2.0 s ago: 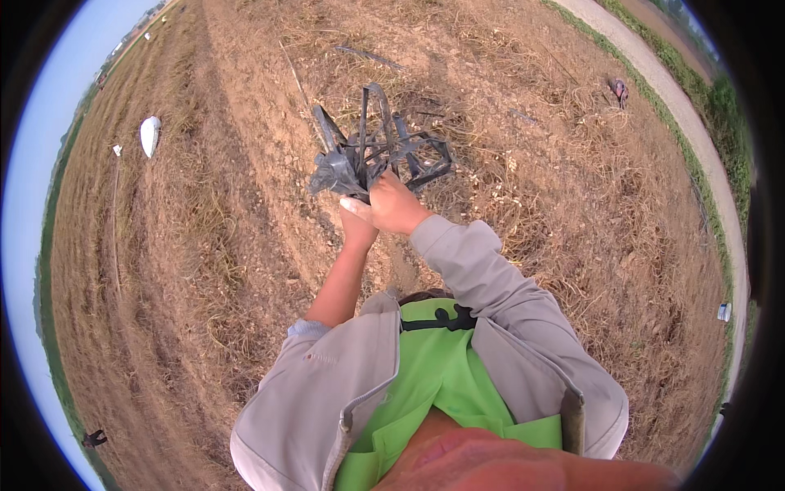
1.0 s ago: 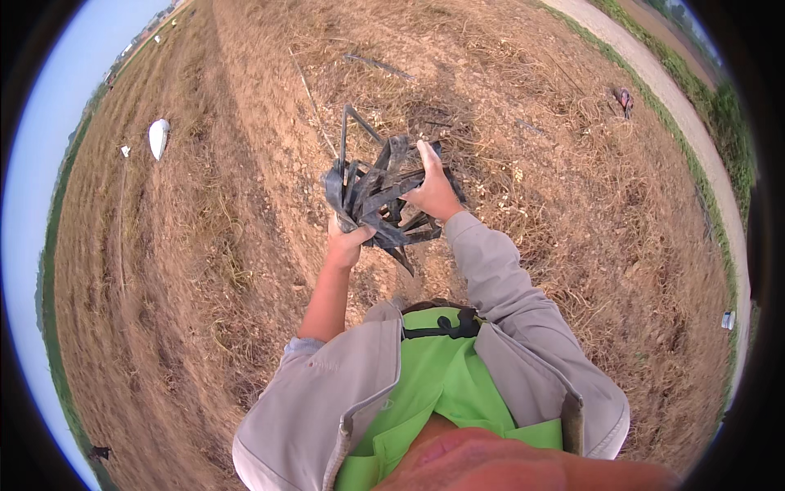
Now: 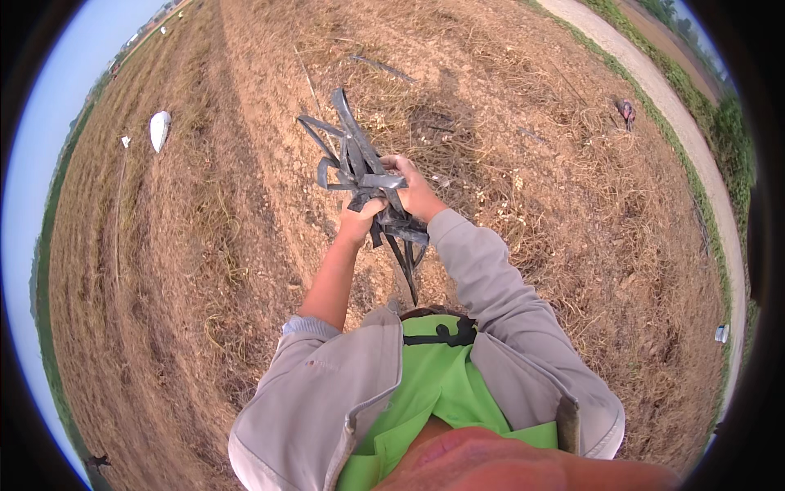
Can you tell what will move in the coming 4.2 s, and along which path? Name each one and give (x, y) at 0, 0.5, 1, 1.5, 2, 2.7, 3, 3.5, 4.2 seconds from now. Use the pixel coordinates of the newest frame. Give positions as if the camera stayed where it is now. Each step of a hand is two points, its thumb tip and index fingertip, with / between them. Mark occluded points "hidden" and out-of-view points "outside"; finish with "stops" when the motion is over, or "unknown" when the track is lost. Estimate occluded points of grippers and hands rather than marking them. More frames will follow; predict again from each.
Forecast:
bundle of black irrigation tape: (373, 187) (376, 185) (406, 178) (473, 173) (463, 192) (455, 143) (435, 221) (455, 127) (435, 121)
left hand: (381, 200)/(379, 191) (384, 188)/(380, 183) (419, 194)/(405, 182) (419, 217)/(406, 191) (389, 221)/(385, 217) (385, 230)/(379, 242) (371, 189)/(364, 193) (393, 201)/(391, 210) (407, 173)/(406, 176)
right hand: (385, 187)/(387, 157) (384, 223)/(399, 171) (410, 194)/(415, 188) (459, 190)/(464, 173) (452, 202)/(451, 190) (456, 164)/(457, 156) (455, 227)/(440, 215) (445, 149)/(452, 140) (443, 142)/(445, 136)

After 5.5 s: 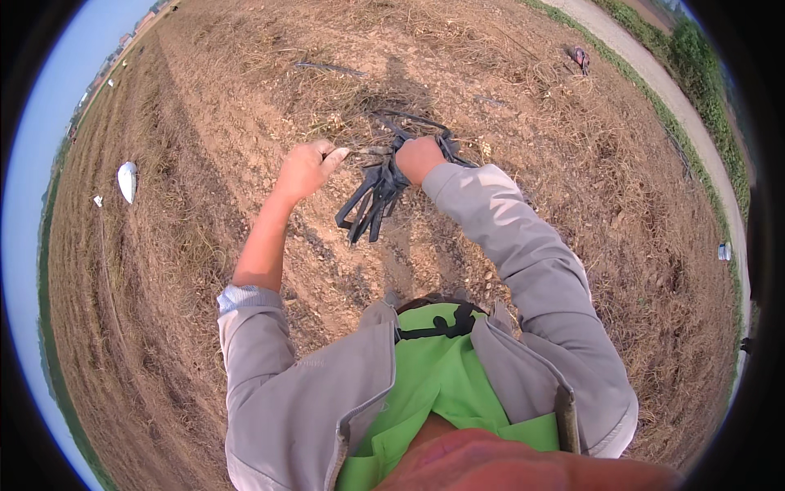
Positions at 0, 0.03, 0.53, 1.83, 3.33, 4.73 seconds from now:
bundle of black irrigation tape: (392, 166) (389, 160) (393, 166) (398, 118) (384, 166) (390, 156)
left hand: (340, 159)/(335, 157) (349, 162)/(345, 158) (347, 184)/(352, 179) (362, 194)/(363, 188) (349, 185)/(339, 175) (351, 199)/(350, 190)
right hand: (413, 167)/(414, 164) (413, 160)/(415, 158) (410, 179)/(395, 163) (402, 138)/(406, 129) (407, 175)/(411, 168) (398, 181)/(395, 170)

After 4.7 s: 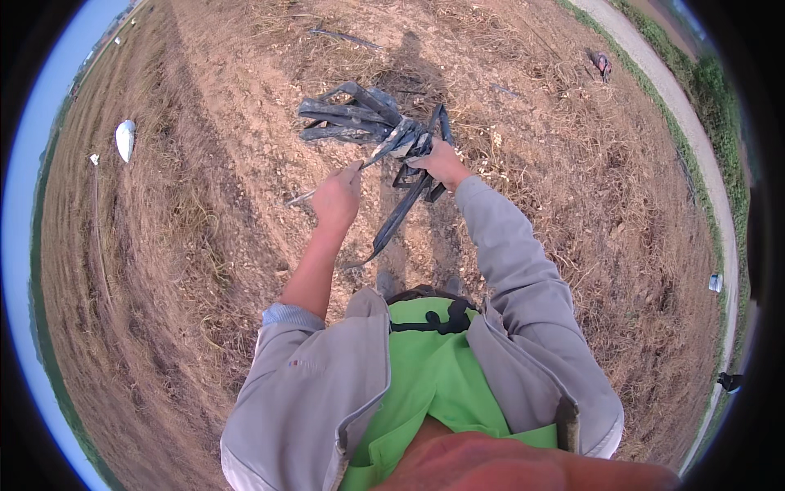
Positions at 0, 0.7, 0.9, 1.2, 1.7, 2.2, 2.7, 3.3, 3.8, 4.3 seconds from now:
bundle of black irrigation tape: (405, 136) (395, 136) (402, 141) (420, 135) (424, 144) (411, 151) (378, 170) (524, 243) hidden hidden
left hand: (358, 176)/(358, 167) (393, 184)/(388, 182) (365, 157)/(370, 162) (355, 161)/(353, 154) (394, 193)/(403, 206) (364, 157)/(371, 164) (333, 150)/(341, 147) (311, 269)/(313, 271) (319, 262)/(317, 259) (307, 291)/(306, 293)
right hand: (410, 163)/(407, 151) (392, 150)/(397, 147) (406, 146)/(407, 144) (424, 139)/(421, 138) (437, 138)/(425, 140) (417, 168)/(423, 165) (382, 186)/(393, 178) (510, 258)/(530, 261) (508, 410)/(514, 414) (514, 279)/(522, 278)

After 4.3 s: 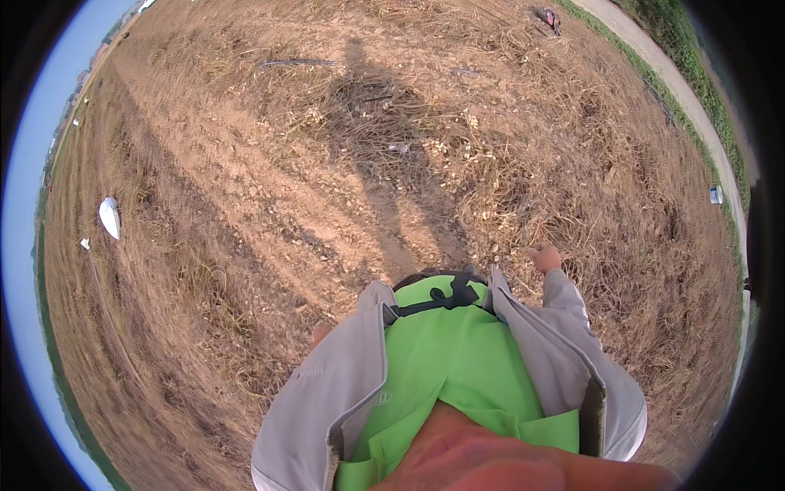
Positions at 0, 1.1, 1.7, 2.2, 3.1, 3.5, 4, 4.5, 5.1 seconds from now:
long black irrigation tape strip: (297, 63) (297, 63) (297, 63) (397, 121) (379, 97) (449, 149) (540, 200) (580, 204) (444, 123)
left hand: (333, 320)/(332, 321) (298, 232)/(294, 237) (361, 124)/(353, 120) (395, 124)/(390, 132) (426, 105)/(421, 117) (420, 148)/(411, 125) (488, 180)/(481, 171) (504, 175)/(489, 182) (430, 146)/(434, 153)
right hand: (527, 253)/(535, 250) (487, 181)/(492, 186) (470, 348)/(470, 351) (461, 336)/(460, 342) (397, 102)/(389, 101) (485, 113)/(485, 144) (648, 197)/(636, 221) (681, 235)/(674, 236) (467, 152)/(466, 167)

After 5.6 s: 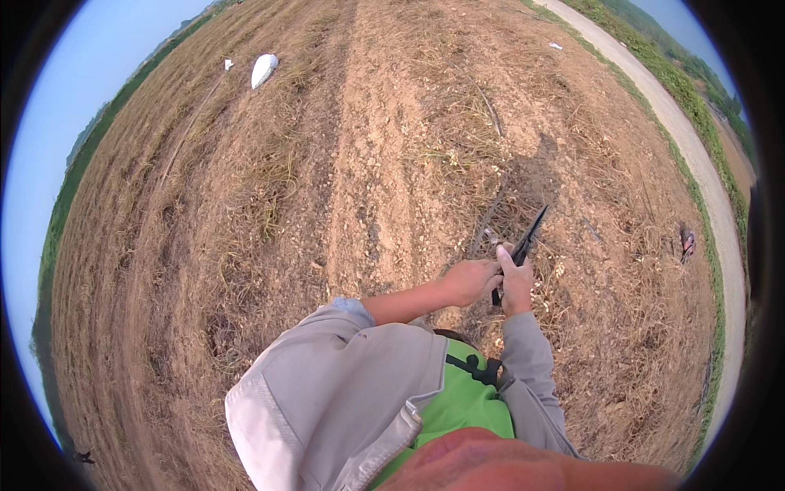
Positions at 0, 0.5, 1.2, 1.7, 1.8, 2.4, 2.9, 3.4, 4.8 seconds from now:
long black irrigation tape strip: (520, 252) (536, 263) (575, 407) (585, 402) (599, 364) (527, 276) (576, 411) (550, 301) (606, 418)
left hand: (500, 278)/(496, 271) (486, 294)/(490, 279) (559, 337)/(576, 317) (522, 291)/(506, 286) (520, 266)/(503, 268) (512, 305)/(515, 291) (518, 311)/(512, 301) (547, 264)/(543, 279) (509, 260)/(495, 269)
right hand: (503, 248)/(504, 245) (534, 252)/(522, 263) (620, 489)/outside outside (628, 446)/(621, 447) (546, 277)/(536, 283) unknown

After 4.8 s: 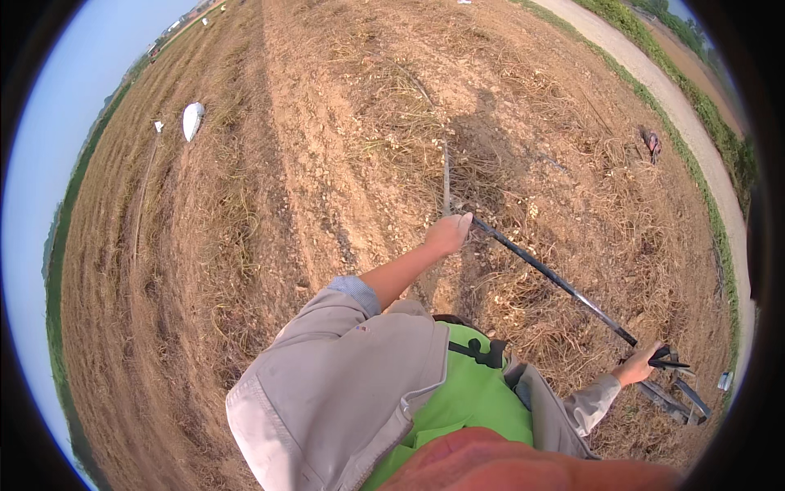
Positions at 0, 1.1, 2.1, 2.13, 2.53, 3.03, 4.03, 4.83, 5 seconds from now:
long black irrigation tape strip: (626, 339) (558, 226) (630, 360) (636, 376) (643, 402) (486, 202) (567, 344) (553, 216) (558, 231)
left hand: (472, 220)/(463, 233) (461, 185)/(452, 180) (530, 274)/(539, 260) (526, 279)/(530, 267) (498, 244)/(486, 247) (493, 210)/(496, 210) (497, 276)/(484, 270) (432, 199)/(426, 188) (430, 209)/(413, 206)
right hand: (656, 341)/(647, 346) (544, 239)/(550, 248) (651, 367)/(638, 370) (661, 389)/(648, 391) (668, 417)/(663, 419) (484, 233)/(487, 229) (673, 412)/(670, 397) (548, 221)/(555, 227) (551, 232)/(558, 241)

